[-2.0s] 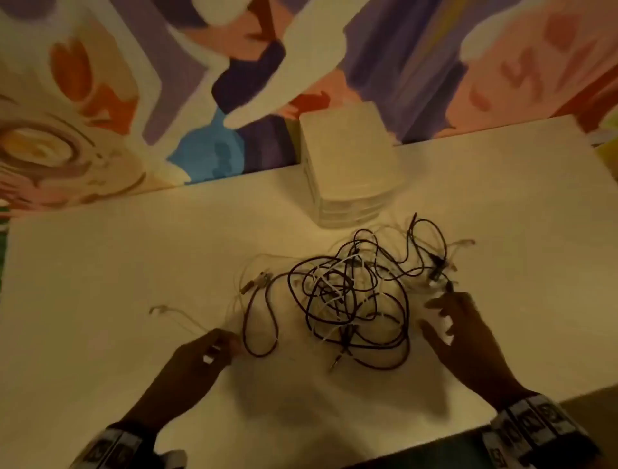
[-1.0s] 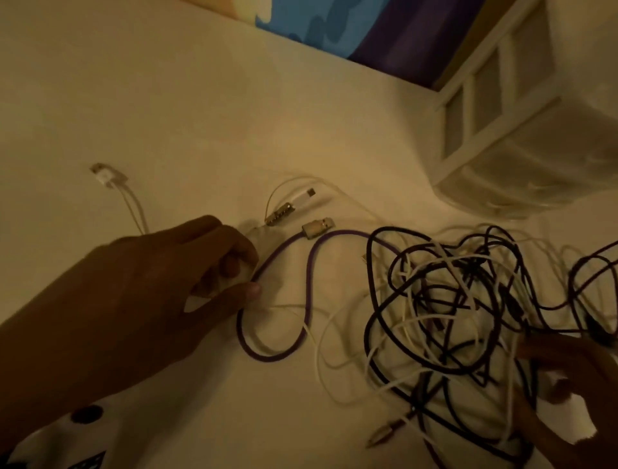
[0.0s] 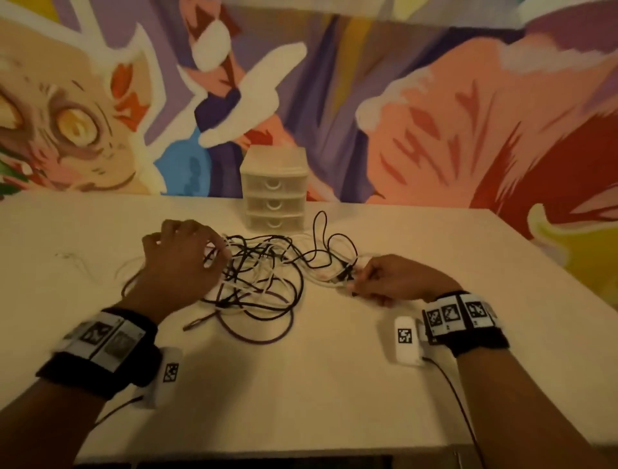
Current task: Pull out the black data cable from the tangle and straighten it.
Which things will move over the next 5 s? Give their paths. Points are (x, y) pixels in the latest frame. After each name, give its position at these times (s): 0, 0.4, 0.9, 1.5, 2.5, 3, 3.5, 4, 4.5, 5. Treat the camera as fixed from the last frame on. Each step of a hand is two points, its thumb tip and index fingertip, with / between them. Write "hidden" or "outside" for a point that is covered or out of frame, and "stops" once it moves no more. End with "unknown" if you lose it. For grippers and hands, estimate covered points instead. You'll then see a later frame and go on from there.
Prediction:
black data cable: (326, 253) (327, 242) (322, 237) (274, 220) (268, 223) (240, 205) (254, 150) (244, 202) (229, 207) (243, 195)
left hand: (228, 255)/(220, 255) (331, 251)/(333, 234) (335, 218)/(332, 219) (245, 179)/(250, 185) (256, 223)/(256, 224) (178, 166)/(200, 181) (183, 175)/(198, 190) (224, 189)/(232, 200) (182, 170)/(195, 185) (206, 189)/(212, 217)
right hand: (349, 285)/(362, 288) (347, 265)/(354, 264) (365, 227)/(358, 226) (290, 235)/(288, 239) (279, 232)/(286, 224) (276, 241)/(288, 242) (291, 140)/(287, 139) (245, 219)/(247, 215) (260, 226)/(268, 236) (265, 174)/(261, 196)

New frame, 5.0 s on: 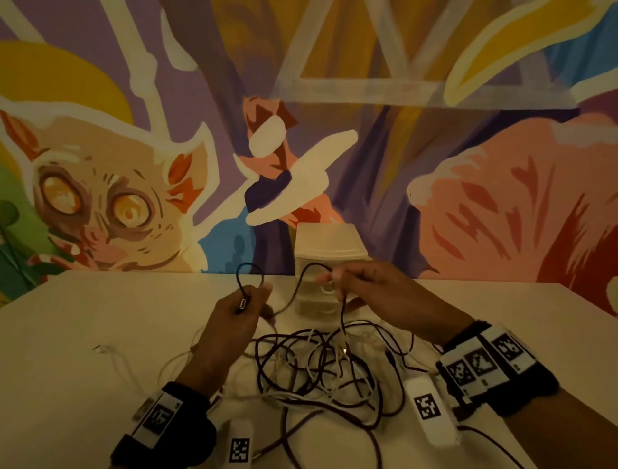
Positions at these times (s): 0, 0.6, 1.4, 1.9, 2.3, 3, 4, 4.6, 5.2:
black data cable: (299, 282) (291, 315) (304, 300) (317, 301) (289, 345) (350, 341) outside outside outside
black data cable: (319, 358) (319, 358) (319, 358) (319, 358) (319, 358) (319, 358) (319, 358) (319, 358) (498, 404)
left hand: (267, 282)/(271, 314) (268, 273)/(273, 297) (322, 309)/(325, 324) (289, 283)/(284, 270) (311, 272)/(310, 276) (253, 272)/(263, 285) (295, 322)/(297, 343) (293, 335)/(294, 357) (381, 345)/(387, 362)
right hand: (338, 267)/(331, 291) (309, 337)/(319, 323) (329, 300)/(332, 300) (443, 286)/(435, 282) (337, 346)/(332, 293) (462, 356)/(458, 378) (419, 402)/(406, 403) (340, 347)/(323, 353) (536, 462)/(513, 446)

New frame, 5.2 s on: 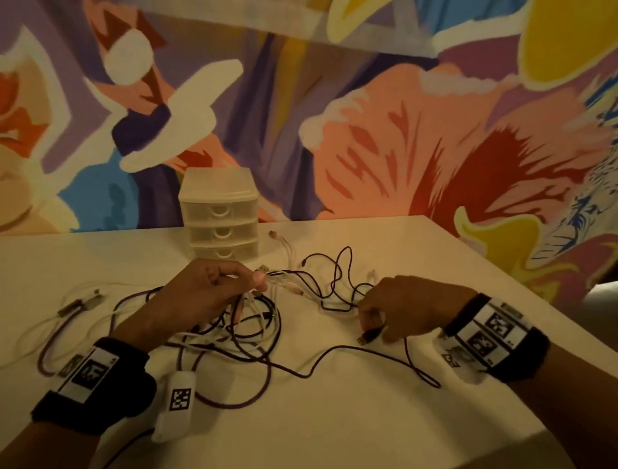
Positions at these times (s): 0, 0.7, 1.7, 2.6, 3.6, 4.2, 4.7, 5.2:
black data cable: (309, 374) (174, 284) (168, 289) (123, 296) (173, 303) (148, 271) (132, 275) (149, 311)
black data cable: (333, 295) (205, 262) (184, 269) (205, 219) (196, 242) (162, 206) (138, 223) (100, 214)
left hand: (260, 272)/(267, 287) (161, 239)/(172, 247) (160, 238)/(172, 246) (8, 222)/(37, 222) (114, 216)/(124, 233) (72, 219)/(96, 229) (31, 227)/(61, 234) (129, 225)/(134, 249)
right hand: (382, 340)/(369, 334) (210, 243)/(204, 228) (194, 282)/(208, 277) (311, 190)/(320, 211) (237, 264)/(246, 289) (238, 207)/(245, 221) (229, 235)/(241, 252) (199, 216)/(186, 231)

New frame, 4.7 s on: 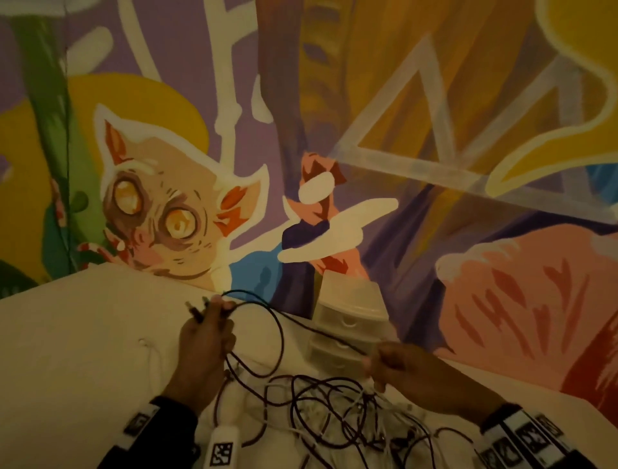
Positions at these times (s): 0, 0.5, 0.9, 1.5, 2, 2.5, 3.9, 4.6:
black data cable: (270, 363) (278, 410) (279, 434) (276, 413) (283, 439) (277, 412) (311, 350) (309, 339)
black data cable: (299, 324) (283, 313) (302, 326) (321, 331) (349, 356) (424, 371) (314, 348) (316, 336)
left hand: (225, 298)/(239, 310) (289, 321)/(284, 342) (307, 338)/(314, 354) (271, 311)/(279, 333) (331, 367)/(332, 343) (291, 292)/(278, 328) (292, 255)/(301, 273) (249, 255)/(254, 259)
right hand: (365, 359)/(370, 381) (351, 337)/(336, 347) (329, 373)/(325, 396) (400, 355)/(388, 355) (380, 360)/(364, 354) (535, 375)/(535, 385) (334, 366)/(329, 398) (372, 367)/(383, 394)

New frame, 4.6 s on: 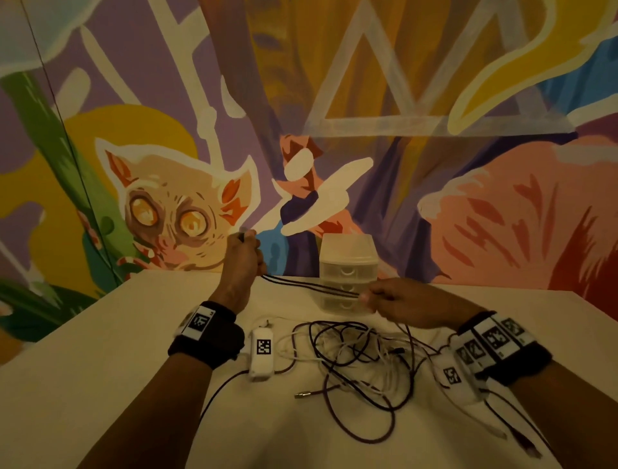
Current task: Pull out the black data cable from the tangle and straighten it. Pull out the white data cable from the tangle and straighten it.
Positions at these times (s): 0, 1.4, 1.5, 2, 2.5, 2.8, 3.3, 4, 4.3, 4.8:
black data cable: (309, 288) (376, 236) (374, 234) (387, 253) (400, 254) (378, 314) (342, 291) (404, 403) stops
black data cable: (314, 285) (389, 246) (387, 244) (403, 258) (416, 258) (391, 311) (346, 289) (426, 410) stops
black data cable: (357, 358) (357, 358) (357, 358) (357, 358) (357, 358) (357, 358) (357, 358) (357, 358) (357, 358) (427, 362)
left hand: (251, 237)/(255, 239) (409, 291)/(408, 287) (428, 300)/(432, 285) (356, 296)/(344, 293) (293, 226)/(291, 249) (315, 240)/(331, 257) (278, 242)/(286, 253) (310, 293)/(319, 305) (320, 295)/(327, 306) (329, 294)/(336, 306)
right hand: (358, 297)/(369, 314) (438, 195)/(436, 226) (443, 194)/(439, 225) (476, 197)/(475, 228) (518, 249)/(526, 243) (387, 293)/(386, 246) (380, 301)/(397, 321) (464, 363)/(460, 371) (485, 392)/(479, 394) (477, 387)/(473, 391)

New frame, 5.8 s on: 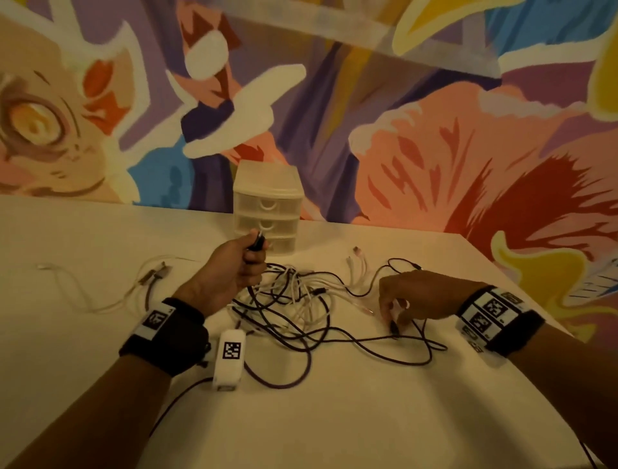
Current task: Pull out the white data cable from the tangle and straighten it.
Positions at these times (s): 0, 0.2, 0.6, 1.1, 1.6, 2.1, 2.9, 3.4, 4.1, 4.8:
black data cable: (338, 336) (346, 337) (285, 330) (292, 335) (291, 338) (293, 318) (286, 317) (280, 320) (271, 316) (269, 319)
black data cable: (357, 343) (360, 347) (294, 330) (296, 339) (295, 345) (292, 338) (284, 337) (283, 335) (279, 329) (277, 329)
black data cable: (338, 288) (326, 283) (228, 273) (254, 275) (254, 266) (259, 259) (252, 263) (275, 263) (272, 229) (265, 232)
left hand: (257, 231)/(267, 247) (247, 235)/(258, 248) (214, 226)/(242, 243) (232, 221)/(255, 240) (236, 232)/(240, 246) (174, 225)/(188, 234) (137, 200)/(160, 212) (218, 209)/(233, 234) (221, 223)/(227, 238) (259, 240)/(264, 254)
right hand: (403, 329)/(390, 326) (368, 255)/(361, 251) (252, 253)/(251, 254) (263, 261)/(269, 259) (256, 273)/(267, 261) (293, 282)/(299, 292) (295, 280)/(304, 292) (294, 251)/(289, 260) (292, 276)/(284, 281) (278, 259)/(285, 270)

